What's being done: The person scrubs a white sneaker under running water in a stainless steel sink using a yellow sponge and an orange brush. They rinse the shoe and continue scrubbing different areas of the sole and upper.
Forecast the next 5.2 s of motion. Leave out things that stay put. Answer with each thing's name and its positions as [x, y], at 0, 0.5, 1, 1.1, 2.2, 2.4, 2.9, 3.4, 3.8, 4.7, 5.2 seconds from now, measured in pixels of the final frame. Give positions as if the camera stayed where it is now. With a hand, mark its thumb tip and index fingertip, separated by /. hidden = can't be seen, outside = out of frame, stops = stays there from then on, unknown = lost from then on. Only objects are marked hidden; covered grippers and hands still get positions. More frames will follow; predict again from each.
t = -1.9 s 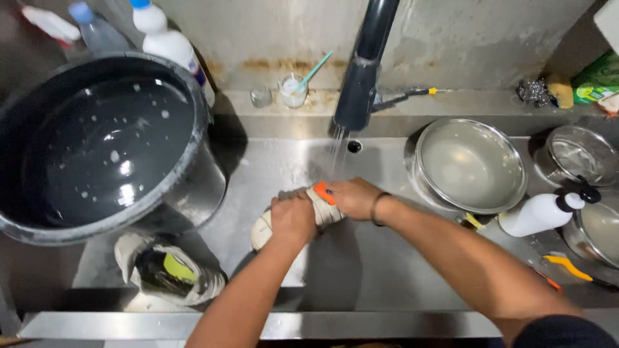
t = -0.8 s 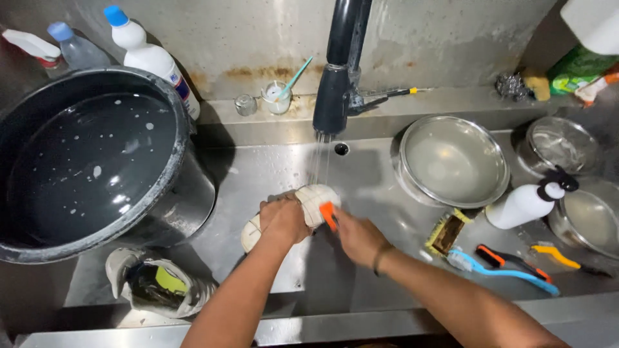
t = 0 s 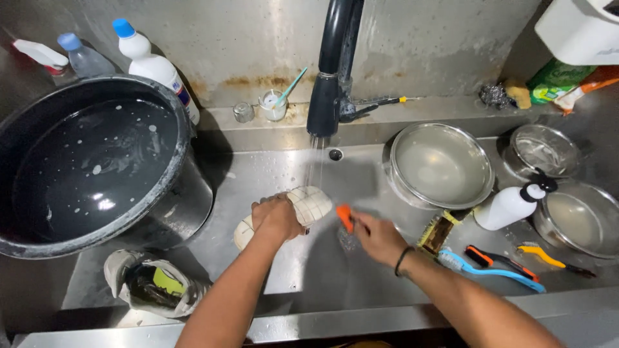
white sneaker with grid-pattern sole: [286, 217] [286, 213] [298, 213] stops
orange-headed brush with black handle: [351, 222] [310, 212] [312, 201] [326, 216] [334, 218] [312, 191] [334, 223] [312, 202] [306, 197] [326, 222] [309, 200]
left hand: [306, 230]/[282, 204] [290, 234]/[272, 207] [302, 231]/[285, 208] [303, 231]/[286, 209] [304, 223]/[291, 207] [301, 220]/[288, 204] [303, 227]/[288, 202] [303, 226]/[288, 206] [297, 219]/[286, 207] stops
right hand: [355, 228]/[348, 216] [319, 216]/[310, 205] [318, 206]/[314, 203] [327, 215]/[320, 211] [348, 208]/[337, 206] [315, 200]/[313, 192] [338, 221]/[334, 219] [318, 206]/[315, 204] [308, 200]/[306, 196] [327, 221]/[325, 219] [312, 207]/[314, 206]

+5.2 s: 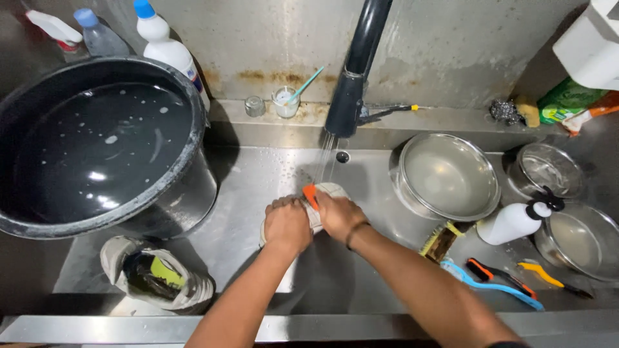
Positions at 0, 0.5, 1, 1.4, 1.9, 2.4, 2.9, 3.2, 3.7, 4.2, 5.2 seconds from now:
white sneaker with grid-pattern sole: [307, 213] [297, 216] [290, 232] [293, 229] [294, 230] [301, 230] [294, 222] [296, 220] [296, 217] [297, 222] [294, 222]
orange-headed brush with black handle: [315, 200] [352, 198] [313, 215] [325, 201] [312, 214] [341, 197] [317, 206] [321, 208] [328, 188] [318, 191] [317, 201]
left hand: [302, 222]/[293, 209] [297, 241]/[276, 209] [289, 259]/[267, 211] [292, 263]/[271, 224] [293, 264]/[271, 227] [293, 261]/[271, 220] [289, 257]/[270, 216] [288, 256]/[270, 214] [293, 257]/[269, 215] [292, 258]/[271, 216] [315, 233]/[289, 206]
right hand: [318, 208]/[319, 207] [359, 199]/[353, 194] [313, 207]/[332, 209] [327, 198]/[334, 202] [317, 201]/[327, 205] [338, 191]/[345, 197] [324, 197]/[328, 205] [329, 198]/[335, 207] [334, 187]/[340, 196] [317, 189]/[325, 196] [328, 210]/[319, 194]

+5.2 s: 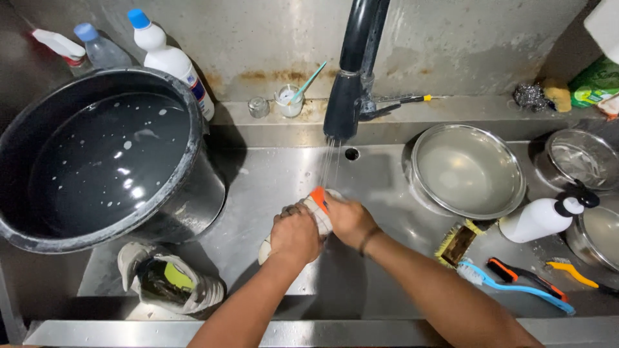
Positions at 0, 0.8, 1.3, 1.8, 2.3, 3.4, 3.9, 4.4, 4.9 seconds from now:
white sneaker with grid-pattern sole: [302, 225] [304, 228] [300, 228] [299, 220] [294, 211] stops
orange-headed brush with black handle: [324, 203] [320, 198] [318, 194] [335, 225] [356, 206] [332, 194] [349, 216] [336, 204] [328, 193]
left hand: [323, 236]/[296, 208] [313, 229]/[301, 214] [321, 240]/[298, 209] [313, 229]/[287, 210] [308, 222]/[283, 205] [318, 222]/[300, 201] [316, 218]/[301, 201] [322, 222]/[299, 203] [324, 221]/[296, 199]
right hand: [335, 212]/[326, 196] [322, 202]/[321, 203] [324, 202]/[318, 197] [342, 226]/[332, 212] [364, 216]/[358, 201] [335, 194]/[330, 191] [352, 214]/[343, 206] [343, 215]/[340, 200] [332, 200]/[329, 191]

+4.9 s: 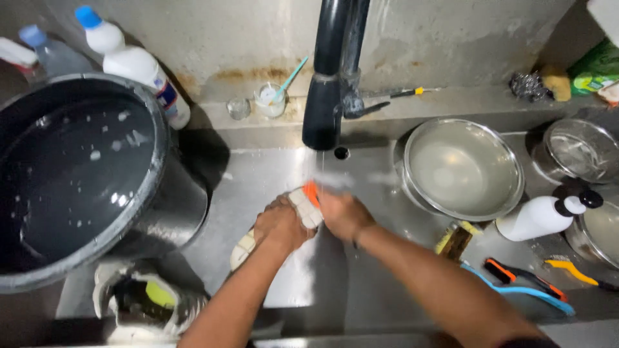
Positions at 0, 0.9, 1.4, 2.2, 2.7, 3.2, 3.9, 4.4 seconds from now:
white sneaker with grid-pattern sole: [280, 224] [286, 224] [284, 222] [286, 221] [286, 230] [287, 238] [288, 228] [296, 230]
orange-headed brush with black handle: [316, 197] [349, 203] [318, 184] [331, 223] [315, 217] [300, 198] [319, 216] [322, 221]
left hand: [313, 228]/[282, 206] [303, 227]/[285, 207] [305, 228]/[286, 208] [306, 234]/[275, 215] [303, 240]/[277, 220] [290, 236]/[281, 221] [308, 241]/[281, 223] [314, 241]/[281, 214]
right hand: [320, 205]/[317, 195] [352, 203]/[343, 198] [323, 183]/[313, 183] [338, 228]/[334, 216] [320, 217]/[316, 213] [303, 202]/[299, 197] [330, 235]/[326, 222] [331, 226]/[326, 212]

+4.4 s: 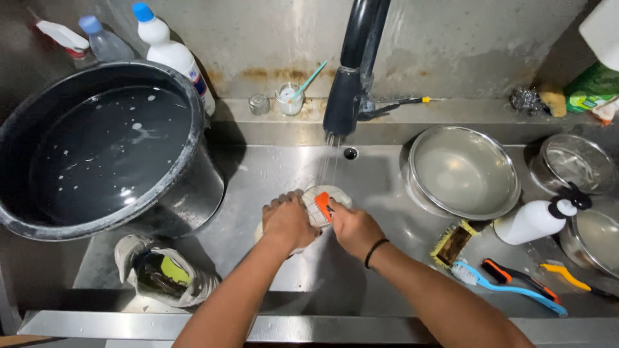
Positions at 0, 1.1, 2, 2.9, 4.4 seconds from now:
white sneaker with grid-pattern sole: [305, 215] [296, 218] [307, 220] [298, 221] [319, 192]
orange-headed brush with black handle: [329, 209] [312, 202] [322, 212] [308, 190] [351, 161]
left hand: [321, 225]/[291, 199] [295, 218]/[289, 213] [312, 231]/[290, 213] [317, 234]/[291, 210] [325, 226]/[289, 198]
right hand: [337, 213]/[332, 201] [318, 207]/[313, 204] [326, 218]/[323, 204] [312, 199]/[313, 196] [343, 155]/[338, 160]

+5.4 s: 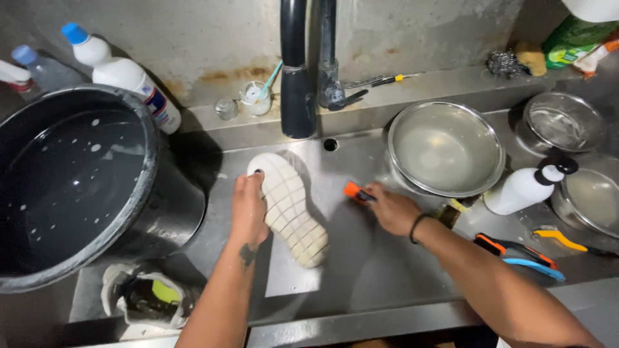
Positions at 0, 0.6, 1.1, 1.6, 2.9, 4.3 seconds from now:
white sneaker with grid-pattern sole: [288, 208] [293, 211] [307, 198] [306, 196] [304, 197] [317, 205]
orange-headed brush with black handle: [367, 196] [392, 202] [392, 202] [392, 202] [392, 202] hidden
black and orange scrub brush: [516, 248] [516, 248] [516, 248] [516, 248] [506, 251] [306, 184]
left hand: [259, 178]/[259, 176] [261, 175]/[266, 182] [273, 163]/[282, 167] [281, 155]/[289, 154] [287, 151]/[287, 159] [287, 155]/[295, 155]
right hand: [373, 205]/[368, 191] [313, 256]/[322, 200] [322, 245]/[331, 196] [317, 242]/[329, 200] [515, 249]/[509, 240] [310, 169]/[326, 179]

